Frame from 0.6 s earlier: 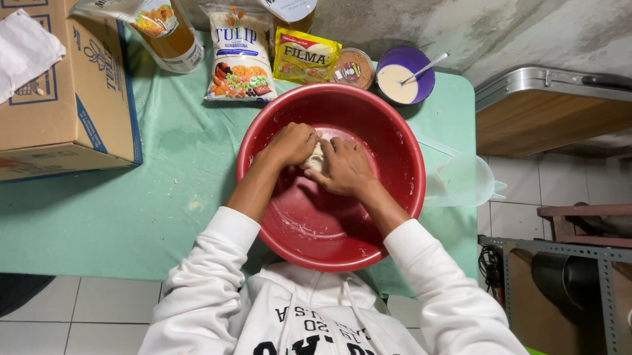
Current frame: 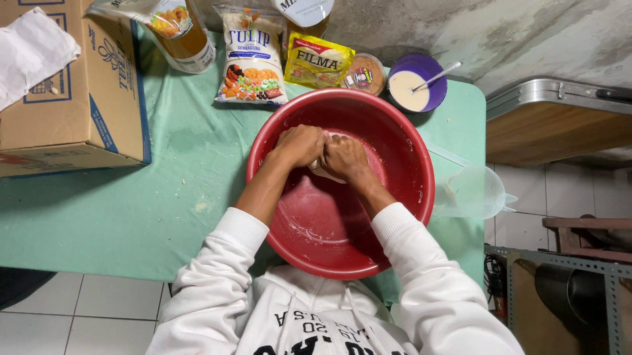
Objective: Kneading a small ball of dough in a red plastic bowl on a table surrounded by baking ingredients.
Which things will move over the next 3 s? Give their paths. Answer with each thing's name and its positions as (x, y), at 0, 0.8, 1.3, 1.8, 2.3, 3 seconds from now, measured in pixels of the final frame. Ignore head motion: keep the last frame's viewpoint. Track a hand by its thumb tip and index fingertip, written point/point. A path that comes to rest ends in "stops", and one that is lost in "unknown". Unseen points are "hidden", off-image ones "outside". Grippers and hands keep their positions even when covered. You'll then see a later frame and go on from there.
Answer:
small ball of pale dough: (322, 165) (322, 165) (342, 166) (340, 172) (341, 177) hidden
left hand: (322, 135)/(320, 144) (326, 130)/(320, 148) (343, 177)/(337, 146) (353, 186)/(341, 150) (350, 183)/(338, 150) (347, 176)/(335, 150)
right hand: (326, 150)/(326, 137) (324, 144)/(331, 144) (358, 137)/(352, 150) (352, 134)/(354, 152) (347, 140)/(353, 156) (342, 147)/(347, 162)

